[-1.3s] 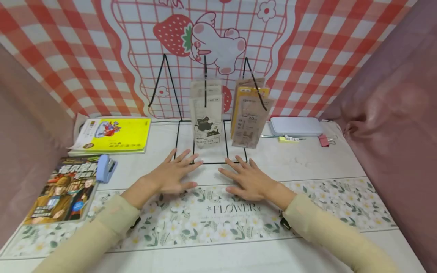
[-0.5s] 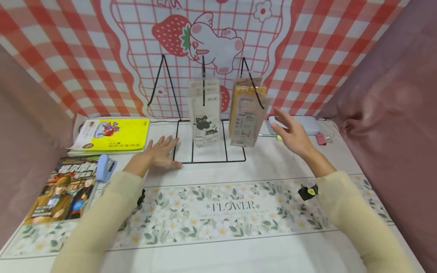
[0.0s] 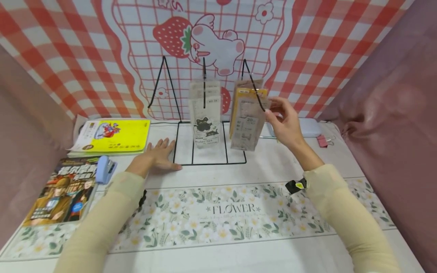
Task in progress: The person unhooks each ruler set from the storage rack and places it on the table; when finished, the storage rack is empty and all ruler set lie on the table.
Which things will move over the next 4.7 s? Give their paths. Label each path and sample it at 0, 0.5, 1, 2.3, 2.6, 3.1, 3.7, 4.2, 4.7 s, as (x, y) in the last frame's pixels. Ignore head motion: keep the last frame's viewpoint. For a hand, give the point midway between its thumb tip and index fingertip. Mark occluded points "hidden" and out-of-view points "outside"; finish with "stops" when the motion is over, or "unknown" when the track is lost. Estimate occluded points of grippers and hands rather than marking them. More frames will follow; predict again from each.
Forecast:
pink ruler set packet: (249, 124) (248, 124) (248, 127) (312, 173) (335, 184) (340, 187) (342, 188) (337, 186) (337, 186)
right hand: (266, 105) (266, 105) (265, 106) (314, 138) (330, 148) (336, 157) (338, 158) (341, 142) (293, 97)

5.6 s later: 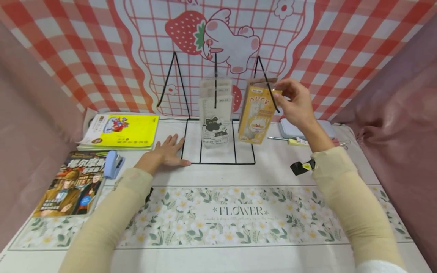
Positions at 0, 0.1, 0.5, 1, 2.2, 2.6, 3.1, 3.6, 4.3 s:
yellow duck ruler set packet: (257, 115) (258, 119) (260, 134) (268, 153) (328, 191) (328, 191) (327, 195) stops
pink ruler set packet: (260, 83) (260, 83) (260, 83) (260, 83) (260, 83) (260, 83) (260, 83) (260, 83) (256, 107)
right hand: (273, 91) (274, 93) (278, 108) (286, 120) (320, 156) (319, 157) (321, 157) (304, 118) (272, 79)

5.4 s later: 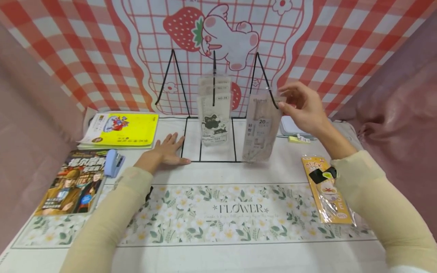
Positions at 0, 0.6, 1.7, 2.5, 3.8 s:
pink ruler set packet: (262, 127) (273, 151) (295, 185) (294, 192) (294, 192)
right hand: (278, 97) (290, 117) (295, 151) (296, 152) (230, 103)

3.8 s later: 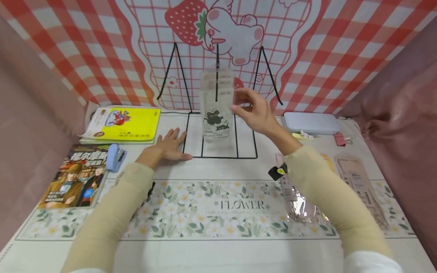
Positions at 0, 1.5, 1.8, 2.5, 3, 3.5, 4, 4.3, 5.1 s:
black cat ruler set packet: (218, 116) (213, 152) (240, 169) (263, 196) (264, 202) stops
black cat ruler set packet: (217, 82) (217, 82) (217, 82) (217, 82) (217, 82) (217, 82) (217, 82) (217, 82) (220, 109)
right hand: (233, 100) (228, 122) (250, 132) (266, 157) (266, 165) (268, 161) (248, 125) (235, 102) (230, 88)

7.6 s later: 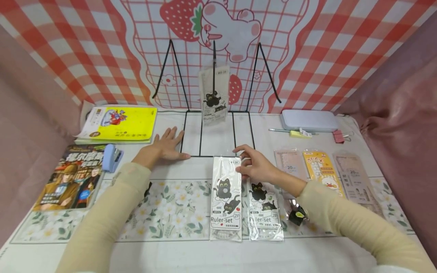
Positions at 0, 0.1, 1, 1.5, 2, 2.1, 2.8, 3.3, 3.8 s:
black cat ruler set packet: (215, 95) (215, 95) (215, 95) (215, 95) (214, 94) (214, 96) (213, 108) (209, 129) hidden
right hand: (234, 161) (233, 163) (239, 152) (230, 98) (222, 70) (222, 68) (221, 79) (220, 99) unknown

